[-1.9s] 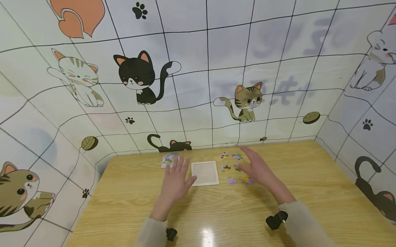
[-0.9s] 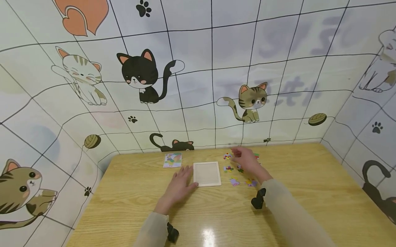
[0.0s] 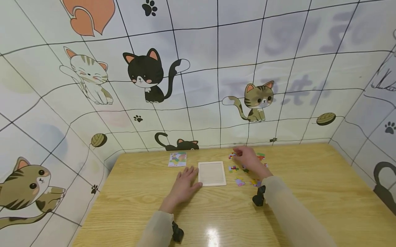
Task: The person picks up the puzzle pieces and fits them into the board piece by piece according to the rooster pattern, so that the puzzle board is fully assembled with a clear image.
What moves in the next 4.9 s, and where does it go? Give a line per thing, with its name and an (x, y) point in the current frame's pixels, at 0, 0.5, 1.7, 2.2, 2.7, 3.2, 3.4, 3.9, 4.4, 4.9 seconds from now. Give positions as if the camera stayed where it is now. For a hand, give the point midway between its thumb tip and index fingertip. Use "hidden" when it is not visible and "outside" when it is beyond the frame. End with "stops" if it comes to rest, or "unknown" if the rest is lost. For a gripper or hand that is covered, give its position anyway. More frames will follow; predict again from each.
purple and yellow puzzle piece: (232, 156) (232, 156) (233, 156) (233, 155) (232, 156) (224, 155) (215, 159) (206, 165) (205, 166) (204, 167)
right hand: (236, 153) (235, 154) (236, 155) (236, 156) (235, 154) (227, 154) (218, 158) (209, 163) stops

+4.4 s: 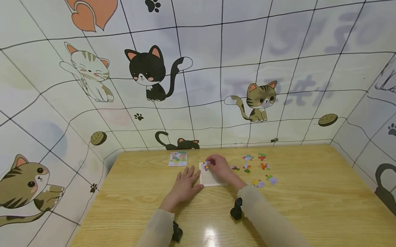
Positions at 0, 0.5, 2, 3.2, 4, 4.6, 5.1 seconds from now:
right hand: (209, 164) (208, 164) (207, 168) (245, 151) (250, 156) stops

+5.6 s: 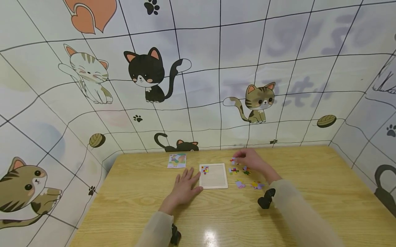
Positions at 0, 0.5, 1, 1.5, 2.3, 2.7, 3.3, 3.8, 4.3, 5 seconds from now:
light blue and pink puzzle piece: (235, 161) (219, 165) (212, 168) stops
right hand: (237, 160) (222, 163) (215, 166) (214, 166) (213, 167) (213, 168) (212, 170) (212, 169) (224, 159) (256, 153)

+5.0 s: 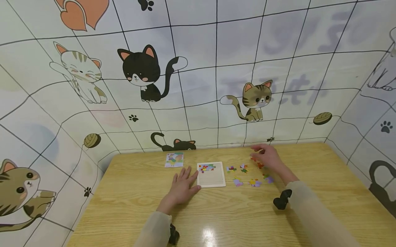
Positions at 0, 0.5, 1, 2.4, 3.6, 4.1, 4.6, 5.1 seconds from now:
green and red puzzle piece: (254, 157) (254, 157) (253, 156) (244, 153) (217, 165) stops
right hand: (253, 152) (258, 155) (256, 156) (246, 152) (221, 164) stops

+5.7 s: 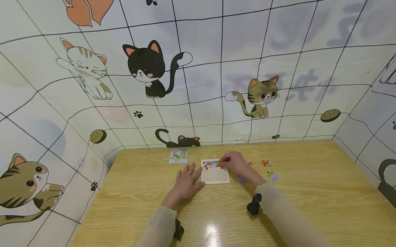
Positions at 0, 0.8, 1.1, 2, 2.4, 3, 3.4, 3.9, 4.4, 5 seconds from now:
blue, red and green puzzle piece: (235, 166) (235, 166) (235, 166) (236, 165) (233, 164) (219, 168) (212, 169) (209, 171) stops
right hand: (222, 164) (238, 162) (240, 165) (240, 166) (237, 165) (224, 168) (217, 169) (214, 170) (212, 170) (210, 170)

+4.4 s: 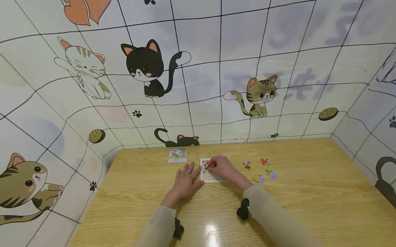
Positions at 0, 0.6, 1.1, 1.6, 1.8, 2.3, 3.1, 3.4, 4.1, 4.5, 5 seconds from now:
green, white and orange puzzle piece: (247, 165) (247, 165) (247, 165) (247, 165) (247, 165) (248, 164) (248, 165) (246, 165) (223, 166) (215, 167) (213, 168)
right hand: (211, 169) (209, 170) (211, 163) (245, 155) (250, 160) (250, 163) (251, 165) (248, 163) (225, 162) (219, 163) (217, 164)

